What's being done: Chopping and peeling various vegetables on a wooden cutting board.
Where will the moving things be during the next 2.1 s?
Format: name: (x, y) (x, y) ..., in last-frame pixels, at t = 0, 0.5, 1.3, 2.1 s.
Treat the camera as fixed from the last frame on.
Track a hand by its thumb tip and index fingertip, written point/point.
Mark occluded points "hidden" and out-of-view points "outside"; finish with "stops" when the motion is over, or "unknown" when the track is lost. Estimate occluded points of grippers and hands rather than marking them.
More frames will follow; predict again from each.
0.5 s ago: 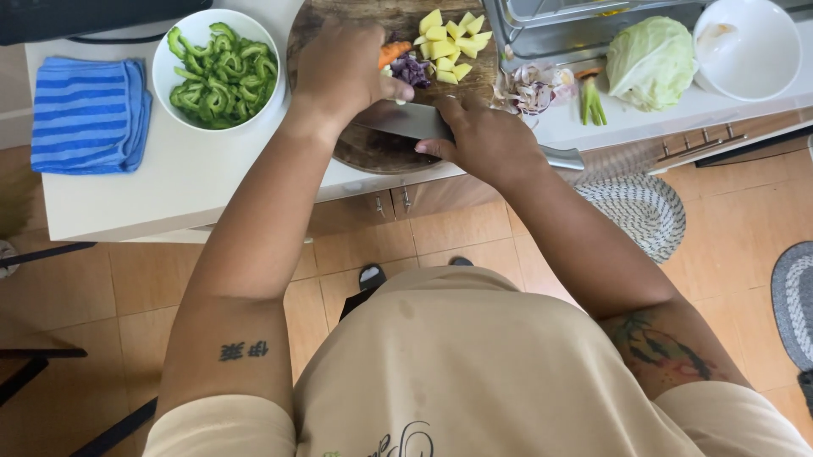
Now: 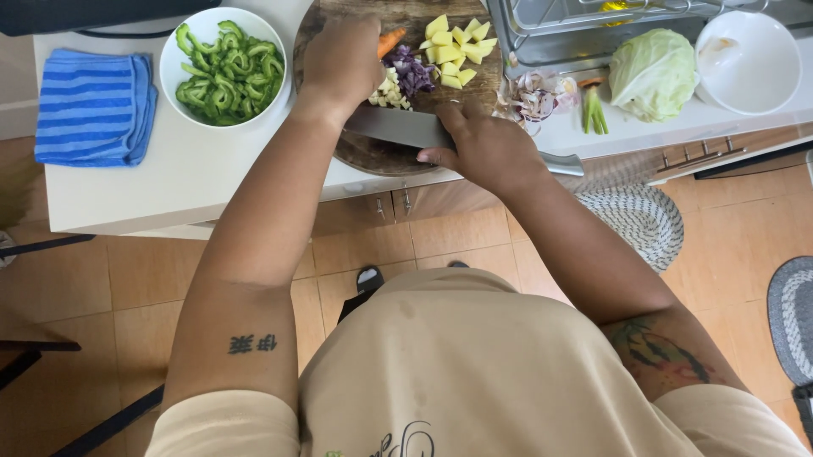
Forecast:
orange carrot: (385, 44) (365, 39) (440, 115) (493, 117)
large steel chef's knife: (438, 131) (456, 142) (431, 175) (479, 160)
left hand: (371, 62)/(370, 40) (402, 28)/(383, 16) (422, 90)/(432, 90) (483, 100)/(494, 96)
right hand: (421, 158)/(446, 113) (442, 168)/(468, 124) (442, 214)/(460, 131) (485, 204)/(506, 142)

